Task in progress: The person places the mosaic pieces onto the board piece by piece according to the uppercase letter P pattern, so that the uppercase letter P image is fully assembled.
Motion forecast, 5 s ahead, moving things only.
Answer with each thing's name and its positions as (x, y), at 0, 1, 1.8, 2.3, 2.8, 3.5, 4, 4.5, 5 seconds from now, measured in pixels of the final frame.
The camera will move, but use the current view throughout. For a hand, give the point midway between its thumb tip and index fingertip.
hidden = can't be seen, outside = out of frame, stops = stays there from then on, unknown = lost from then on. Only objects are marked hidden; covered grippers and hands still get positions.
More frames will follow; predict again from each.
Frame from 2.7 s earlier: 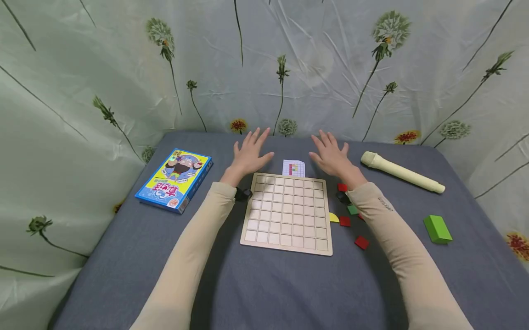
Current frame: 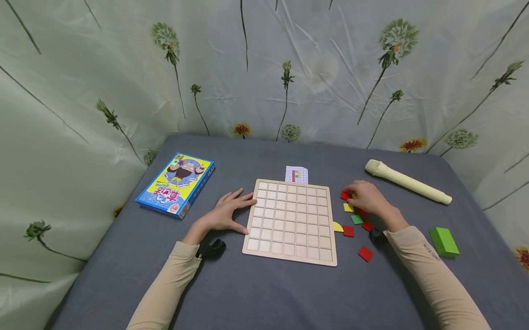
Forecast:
red square tile: (345, 195) (339, 193) (324, 195) (313, 194) (305, 195) (293, 196) (288, 195) (285, 195) (282, 195)
right hand: (345, 198) (338, 194) (322, 197) (310, 196) (302, 197) (290, 197) (286, 197) (281, 197) (279, 196)

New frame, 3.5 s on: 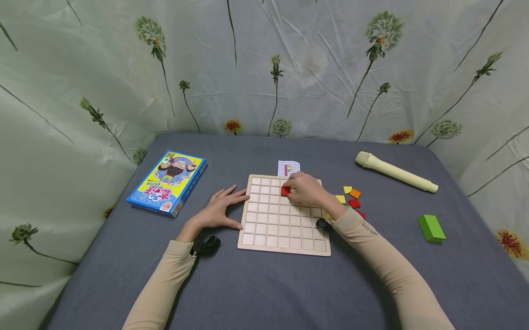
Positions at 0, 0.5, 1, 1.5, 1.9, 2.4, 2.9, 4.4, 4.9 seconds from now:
red square tile: (285, 191) (281, 190) (277, 190) stops
right hand: (283, 191) (279, 192) (274, 191) (272, 191) (273, 191) (284, 189) (298, 194) (334, 217) (339, 224)

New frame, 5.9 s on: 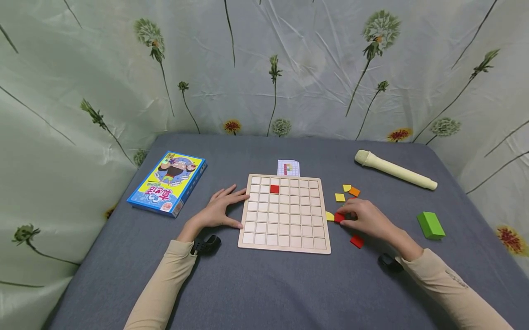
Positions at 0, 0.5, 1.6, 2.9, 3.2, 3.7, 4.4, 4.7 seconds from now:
red square tile: (339, 217) (328, 215) (302, 204) (281, 199) (278, 199) (275, 198) stops
right hand: (337, 221) (326, 218) (298, 206) (278, 201) (275, 202) (272, 201) (273, 199) (280, 198)

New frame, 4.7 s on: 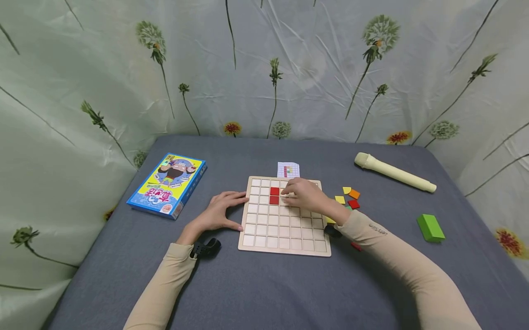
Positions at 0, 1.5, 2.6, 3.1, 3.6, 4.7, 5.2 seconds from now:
red square tile: (354, 204) (354, 204) (354, 204) (354, 204) (354, 204) (349, 201) (343, 201)
right hand: (280, 200) (321, 201) (348, 204) (352, 206) (354, 207) (348, 203) (341, 203)

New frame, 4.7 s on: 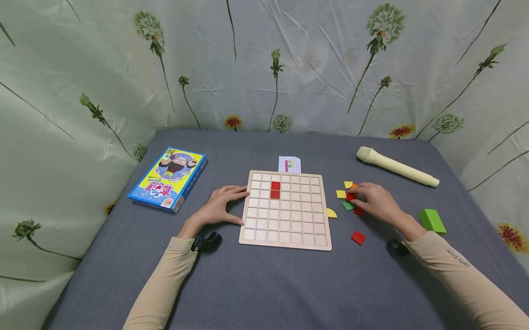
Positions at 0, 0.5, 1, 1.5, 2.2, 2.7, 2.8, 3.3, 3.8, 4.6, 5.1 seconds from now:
red square tile: (350, 196) (344, 196) (337, 196) (327, 198) (312, 197) (300, 197) (299, 198) (290, 199) (285, 201) (278, 203) (274, 203)
right hand: (349, 198) (342, 198) (334, 198) (324, 199) (309, 200) (297, 200) (295, 200) (285, 202) (280, 203) (274, 205) (271, 205)

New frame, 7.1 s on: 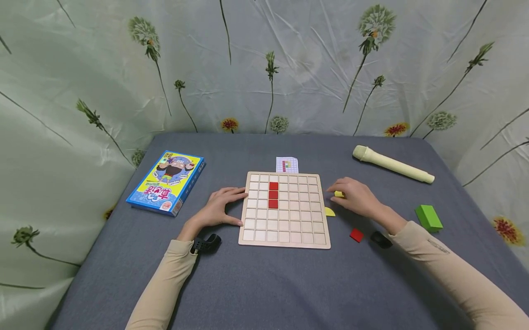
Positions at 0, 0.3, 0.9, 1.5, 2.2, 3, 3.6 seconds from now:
red square tile: hidden hidden hidden (357, 209) (355, 208) (340, 208) (326, 207)
right hand: (328, 197) (338, 199) (350, 206) (356, 212) (354, 210) (338, 210) (323, 210)

